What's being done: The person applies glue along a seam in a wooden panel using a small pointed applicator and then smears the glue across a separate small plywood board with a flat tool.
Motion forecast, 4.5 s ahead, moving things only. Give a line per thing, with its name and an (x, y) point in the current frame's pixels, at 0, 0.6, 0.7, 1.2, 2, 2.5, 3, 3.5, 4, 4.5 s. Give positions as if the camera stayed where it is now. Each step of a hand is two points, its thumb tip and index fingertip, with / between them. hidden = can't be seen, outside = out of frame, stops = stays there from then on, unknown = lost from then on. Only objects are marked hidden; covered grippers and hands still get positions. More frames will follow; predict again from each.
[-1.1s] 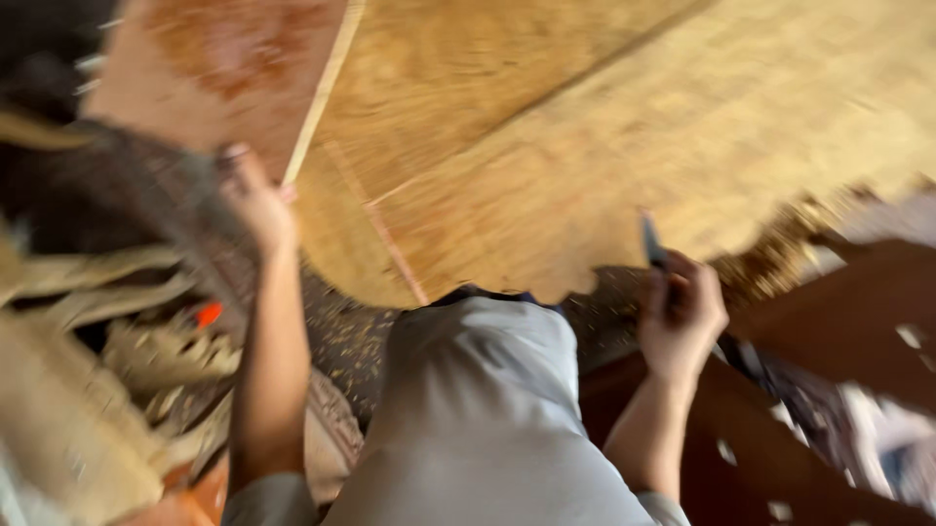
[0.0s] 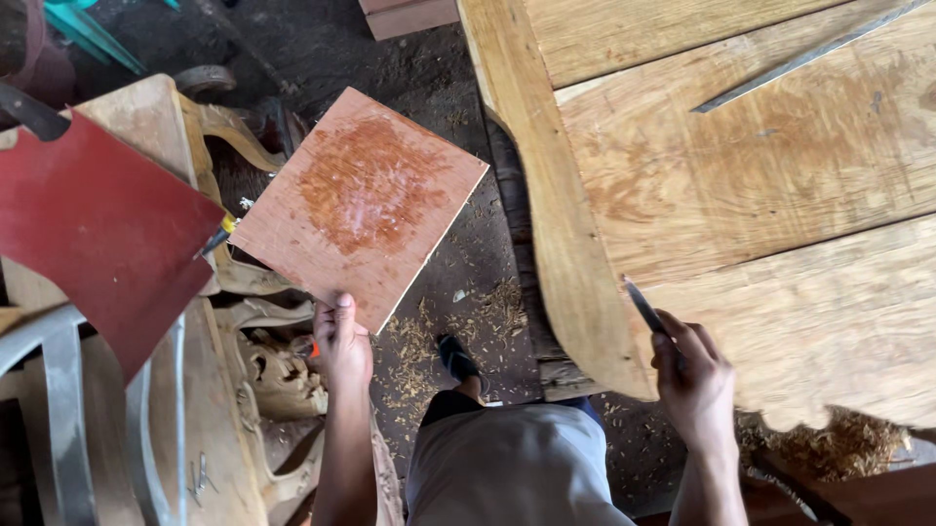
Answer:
small square plywood board with glue stain: (360, 207) (333, 86) (337, 61) outside outside (678, 18) (667, 6) (681, 28) (758, 63) (758, 63)
small pointed metal applicator blade: (648, 313) (535, 160) (522, 146) (601, 152) (675, 118) (703, 9) (698, 131) (696, 81) (736, 166) (736, 166)
long thin metal strip: (812, 56) (812, 56) (812, 56) (812, 56) (812, 56) (812, 56) (812, 56) (812, 56) (795, 229) (857, 91)
left hand: (342, 295)/(341, 281) (302, 209)/(304, 204) (297, 191)/(296, 184) (360, 80)/(348, 63) outside outside/(568, 2) outside outside (607, 50)/(636, 16) (782, 85)/(803, 75)
right hand: (663, 334)/(663, 313) (551, 239)/(549, 218) (534, 234)/(530, 213) (560, 226)/(565, 213) (620, 201)/(635, 187) (622, 133)/(640, 117) (647, 216)/(660, 214) (636, 156)/(652, 144) (734, 267)/(734, 272) (681, 272)/(682, 277)

